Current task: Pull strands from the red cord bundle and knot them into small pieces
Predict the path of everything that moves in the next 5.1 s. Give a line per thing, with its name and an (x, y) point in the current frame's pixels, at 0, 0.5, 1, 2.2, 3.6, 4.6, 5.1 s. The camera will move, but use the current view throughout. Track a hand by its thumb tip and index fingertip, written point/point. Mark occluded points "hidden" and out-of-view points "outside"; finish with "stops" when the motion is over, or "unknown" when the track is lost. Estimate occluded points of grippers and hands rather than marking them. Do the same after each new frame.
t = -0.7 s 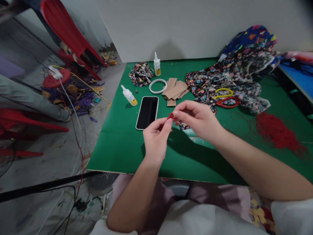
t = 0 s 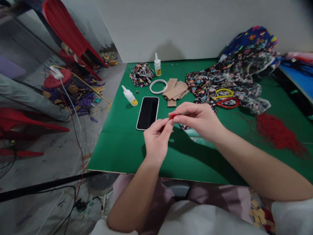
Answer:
right hand: (173, 119)/(170, 117) (176, 113)/(175, 114) (175, 114)/(174, 112) (174, 117)/(176, 116) (177, 114)/(174, 111) (173, 118)/(172, 115) (173, 117)/(173, 118)

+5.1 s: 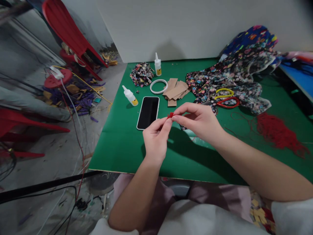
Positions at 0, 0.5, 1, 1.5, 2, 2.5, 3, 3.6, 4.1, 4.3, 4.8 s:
narrow red cord strip: (171, 115) (171, 115) (171, 116) (182, 125) (181, 125) (180, 123) (179, 122) (177, 120) (173, 118) stops
left hand: (171, 119)/(173, 117) (171, 118)/(173, 118) (171, 119)/(173, 118) (182, 127)/(185, 130) (181, 126)/(183, 130) (180, 125)/(181, 131) (179, 123)/(180, 129) (177, 122)/(179, 124) (173, 120)/(175, 120) (172, 121)/(175, 120) (174, 121)/(177, 123)
right hand: (173, 118)/(173, 118) (174, 116)/(175, 118) (174, 115)/(175, 118) (177, 117)/(175, 121) (178, 122)/(176, 123) (175, 119)/(177, 121) (175, 116)/(176, 120) (175, 114)/(176, 118) (176, 113)/(168, 115) (171, 123)/(169, 119) (173, 118)/(172, 118)

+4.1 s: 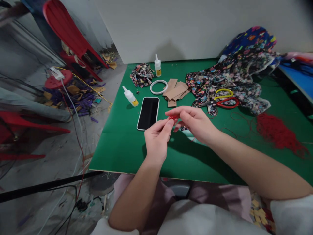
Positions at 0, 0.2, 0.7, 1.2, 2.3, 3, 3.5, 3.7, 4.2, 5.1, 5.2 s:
narrow red cord strip: (173, 118) (173, 117) (173, 117) (176, 119) (177, 121) (173, 120) (175, 122) (175, 122) (186, 116) (213, 133) (220, 132)
left hand: (172, 120)/(175, 120) (172, 121)/(175, 121) (174, 121)/(177, 124) (173, 122)/(176, 130) (172, 125)/(177, 126) (170, 121)/(173, 125) (174, 122)/(176, 126) (175, 123)/(177, 124) (183, 124)/(187, 127) (209, 132)/(209, 108) (230, 134)/(230, 113)
right hand: (176, 114)/(168, 116) (171, 123)/(169, 119) (173, 118)/(172, 118) (173, 124)/(170, 119) (172, 126)/(169, 119) (176, 122)/(171, 115) (174, 125)/(172, 121) (174, 122)/(176, 122) (190, 102)/(191, 105) (217, 121)/(220, 125) (220, 125)/(224, 130)

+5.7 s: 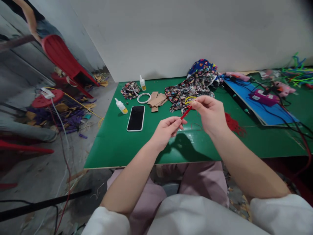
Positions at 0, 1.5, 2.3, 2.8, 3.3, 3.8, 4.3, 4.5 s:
narrow red cord strip: (185, 114) (201, 114) (206, 99) (206, 98) (209, 96) (216, 87) stops
left hand: (184, 119)/(186, 123) (195, 106)/(210, 114) (189, 131)/(204, 127) (191, 131)/(200, 127) (194, 131)/(192, 124) (194, 129)/(187, 120) (191, 118)/(188, 111) (201, 124)/(188, 106)
right hand: (190, 102)/(192, 103) (203, 87)/(207, 89) (215, 67)/(219, 69) (216, 63)/(223, 64) (222, 59)/(229, 57) (227, 54)/(234, 54) (231, 52)/(240, 51) (229, 54)/(238, 52)

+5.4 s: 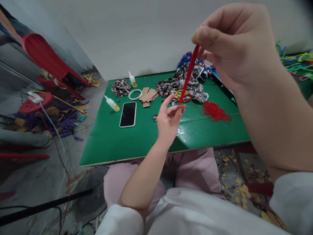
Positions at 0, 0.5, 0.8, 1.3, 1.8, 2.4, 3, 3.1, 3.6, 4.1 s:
narrow red cord strip: (189, 73) (196, 87) (217, 99) (249, 112) (235, 116) (234, 119) (229, 111) (225, 111) (235, 107) (247, 109)
left hand: (182, 108)/(174, 95) (175, 119)/(172, 112) (157, 131)/(160, 128) (164, 118)/(165, 116) (202, 109)/(197, 110) (197, 102)/(196, 104) (205, 97)/(202, 96) (203, 96)/(202, 95) (218, 115)/(217, 107) (215, 97)/(214, 98)
right hand: (194, 38)/(199, 37) (203, 63)/(208, 67) (224, 84)/(227, 87) (266, 102)/(263, 105) (244, 106)/(240, 110) (239, 107)/(235, 110) (232, 102)/(230, 104) (230, 101)/(228, 104) (246, 100)/(240, 104) (264, 101)/(252, 106)

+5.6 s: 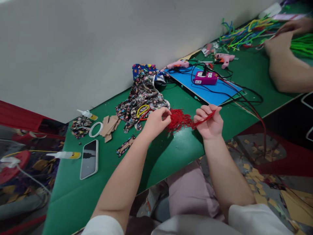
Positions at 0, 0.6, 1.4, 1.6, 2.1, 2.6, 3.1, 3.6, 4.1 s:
narrow red cord strip: (204, 119) (175, 126) (169, 127) (169, 127) (167, 123) (167, 128) (166, 128) (165, 121) (164, 121)
tangled red cord bundle: (179, 120) (171, 124) (162, 124) (161, 125) (160, 126) (156, 128) stops
left hand: (169, 117)/(171, 116) (160, 117)/(163, 116) (164, 119)/(163, 118) (162, 119)/(160, 118) (160, 120)/(163, 120) (160, 119)/(160, 119) (159, 119)/(159, 116) (160, 118)/(161, 118) (162, 119)/(164, 120)
right hand: (220, 105)/(212, 112) (168, 123)/(170, 124) (165, 124)/(166, 124) (165, 123)/(166, 124) (166, 120)/(166, 119) (162, 126)/(163, 126) (162, 126)/(162, 126) (165, 117)/(165, 117) (164, 119)/(163, 118)

